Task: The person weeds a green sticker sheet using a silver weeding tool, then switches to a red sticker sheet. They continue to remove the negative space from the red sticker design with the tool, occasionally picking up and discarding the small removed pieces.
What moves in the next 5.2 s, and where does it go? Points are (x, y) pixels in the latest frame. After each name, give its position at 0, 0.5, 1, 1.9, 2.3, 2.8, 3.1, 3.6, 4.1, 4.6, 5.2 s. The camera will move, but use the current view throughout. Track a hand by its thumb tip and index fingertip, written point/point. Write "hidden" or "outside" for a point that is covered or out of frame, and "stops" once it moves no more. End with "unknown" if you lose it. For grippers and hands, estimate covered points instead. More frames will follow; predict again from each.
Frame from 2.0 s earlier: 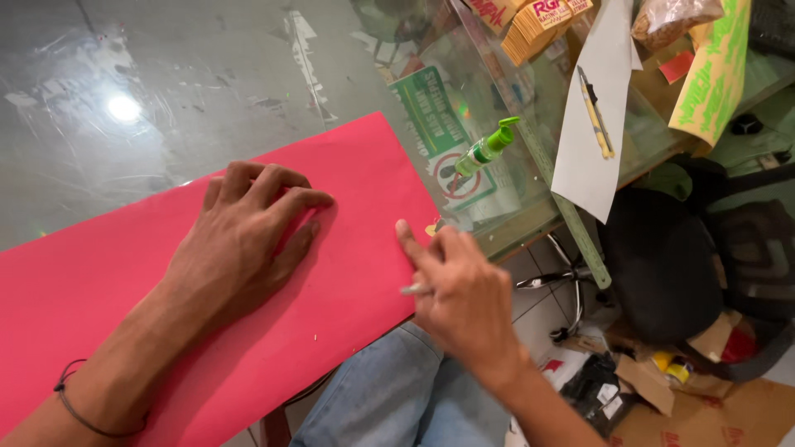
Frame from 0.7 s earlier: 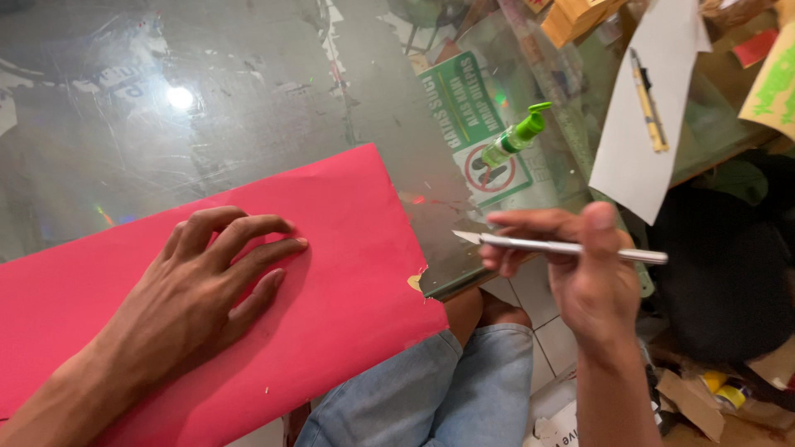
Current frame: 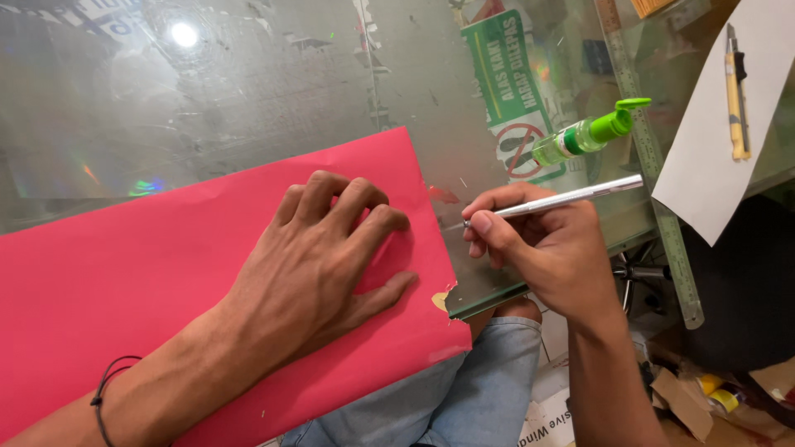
silver craft knife: (547, 202) (536, 208) (541, 211) (542, 216) (534, 227) (559, 232) (573, 270) (562, 308) (555, 294) (560, 328) (552, 336)
peeled red vinyl scrap: hidden hidden hidden (436, 235) (433, 249) (432, 260) (430, 265) (428, 267) (422, 269) (420, 268) (398, 269)
left hand: (416, 284)/(393, 234) (417, 284)/(392, 229) (415, 284)/(393, 231) (419, 262)/(424, 225) (425, 252)/(423, 241) (408, 252)/(413, 260) (405, 265)/(404, 261) (408, 264)/(404, 258) (401, 266)/(401, 262) (415, 260)/(401, 259) (385, 276)/(389, 270)
right hand: (476, 223)/(469, 227) (469, 226)/(462, 226) (472, 226)/(467, 232) (474, 229)/(465, 231) (465, 245)/(456, 241) (487, 253)/(480, 256) (493, 250)/(485, 252) (486, 287)/(480, 289) (481, 282)/(473, 282) (495, 289)/(495, 285) (482, 292)/(484, 286)

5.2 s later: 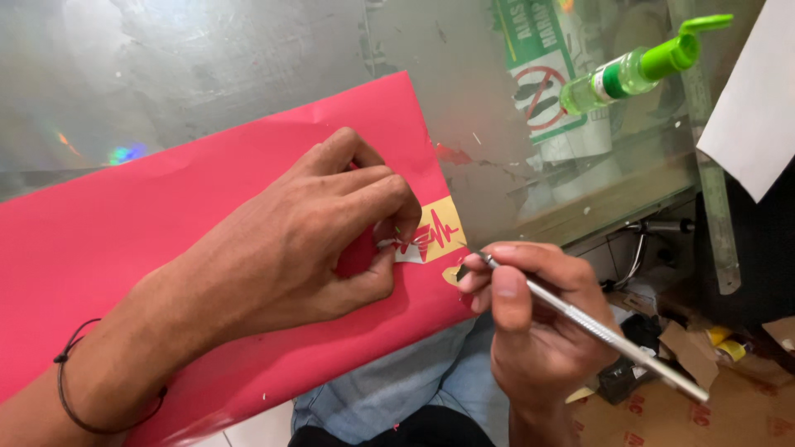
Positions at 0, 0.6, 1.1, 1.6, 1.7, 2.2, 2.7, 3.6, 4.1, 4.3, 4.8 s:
silver craft knife: (584, 320) (557, 285) (558, 281) (531, 261) (532, 263) (520, 265) (517, 269) (514, 276) (514, 302) (490, 274) (496, 277)
peeled red vinyl scrap: (404, 248) (382, 249) (365, 252) (356, 250) (355, 253) (348, 255) (327, 257) (317, 270) (310, 277) (313, 276) (300, 279)
left hand: (388, 257)/(393, 251) (369, 260)/(373, 264) (351, 258)/(352, 264) (353, 261)/(341, 262) (351, 262)/(337, 264) (342, 258)/(325, 267) (353, 261)/(322, 267) (325, 284)/(305, 274) (324, 282)/(307, 276) (322, 281)/(304, 274) (313, 283)/(298, 285)
right hand: (501, 270)/(502, 262) (477, 245)/(475, 241) (472, 242)/(469, 237) (446, 234)/(439, 237) (445, 236)/(438, 238) (433, 242)/(430, 241) (434, 244)/(428, 243) (430, 248)/(428, 242) (420, 287)/(419, 283) (405, 274)/(404, 281) (410, 272)/(408, 275)

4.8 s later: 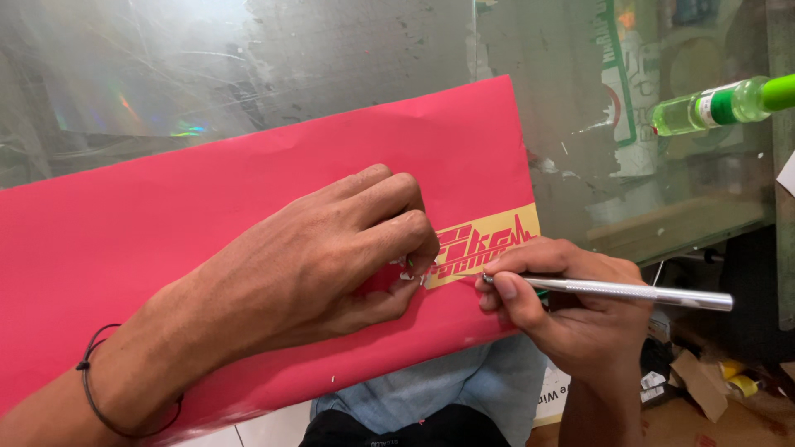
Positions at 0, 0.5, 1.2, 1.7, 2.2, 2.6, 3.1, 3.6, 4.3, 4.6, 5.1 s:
silver craft knife: (594, 288) (582, 289) (577, 290) (577, 284) (568, 285) (576, 283) (560, 285) (572, 287) stops
peeled red vinyl scrap: (409, 269) (399, 260) (392, 250) (386, 240) (383, 225) (382, 225) (372, 238) (357, 277) (360, 245) (360, 281) (389, 266)
left hand: (419, 274)/(409, 275) (409, 274)/(406, 268) (397, 254)/(400, 254) (384, 256)/(388, 248) (406, 237)/(399, 229) (399, 233)/(404, 228) (383, 251)/(398, 245) (389, 288)/(363, 298) (419, 286)/(395, 277) (419, 333)/(380, 329) (375, 307)/(428, 289)
right hand: (501, 273)/(494, 276) (487, 276)/(485, 273) (483, 276)/(482, 273) (484, 267)/(487, 258) (476, 267)/(475, 261) (485, 259)/(484, 250) (474, 273)/(471, 258) (481, 275)/(481, 268) (485, 272)/(480, 265) stops

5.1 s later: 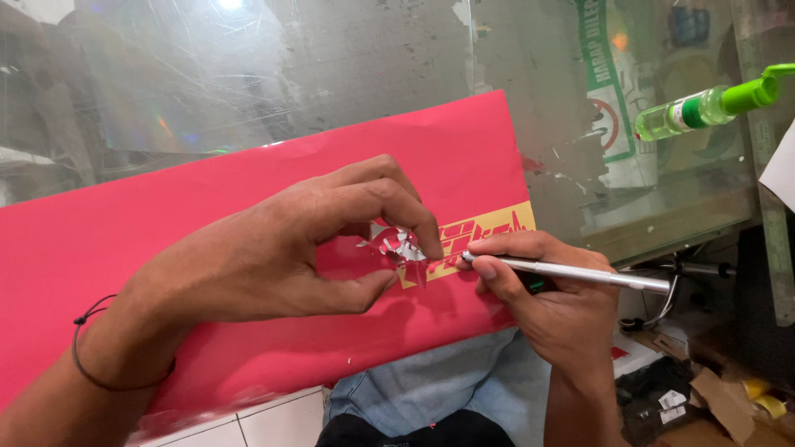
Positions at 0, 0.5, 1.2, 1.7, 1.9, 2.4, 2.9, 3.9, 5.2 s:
silver craft knife: (563, 271) (562, 271) (579, 277) (521, 218) (523, 221) (529, 223) (538, 225) (616, 255) (604, 291)
peeled red vinyl scrap: (400, 247) (408, 249) (343, 217) hidden outside outside outside hidden hidden
left hand: (389, 283)/(432, 264) (415, 262)/(447, 256) (319, 225)/(343, 213) unknown
right hand: (483, 262)/(482, 257) (483, 263)/(478, 256) (500, 255)/(495, 252) (496, 221)/(488, 220) (493, 222)/(486, 223) (496, 221)/(486, 222) (495, 225)/(483, 226) (548, 231)/(531, 220) (547, 250)/(516, 245)

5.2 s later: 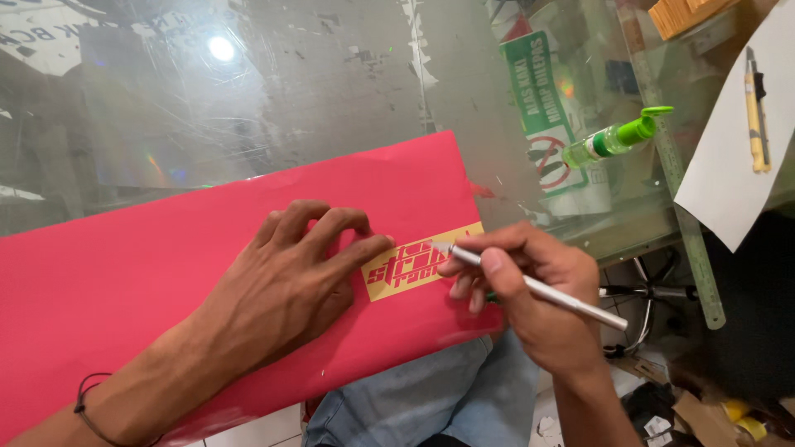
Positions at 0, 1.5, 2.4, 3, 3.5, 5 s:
silver craft knife: (534, 286) (505, 293) (511, 300) (501, 296) (515, 295) outside
left hand: (343, 275)/(386, 252) (402, 253)/(411, 245) (405, 250)/(402, 241) (409, 258)/(407, 251) (389, 230)/(385, 224) (372, 211)/(354, 200)
right hand: (488, 253)/(467, 253) (458, 268)/(455, 265) (463, 267)/(464, 273) (456, 271)/(456, 272) (473, 272)/(470, 267) outside

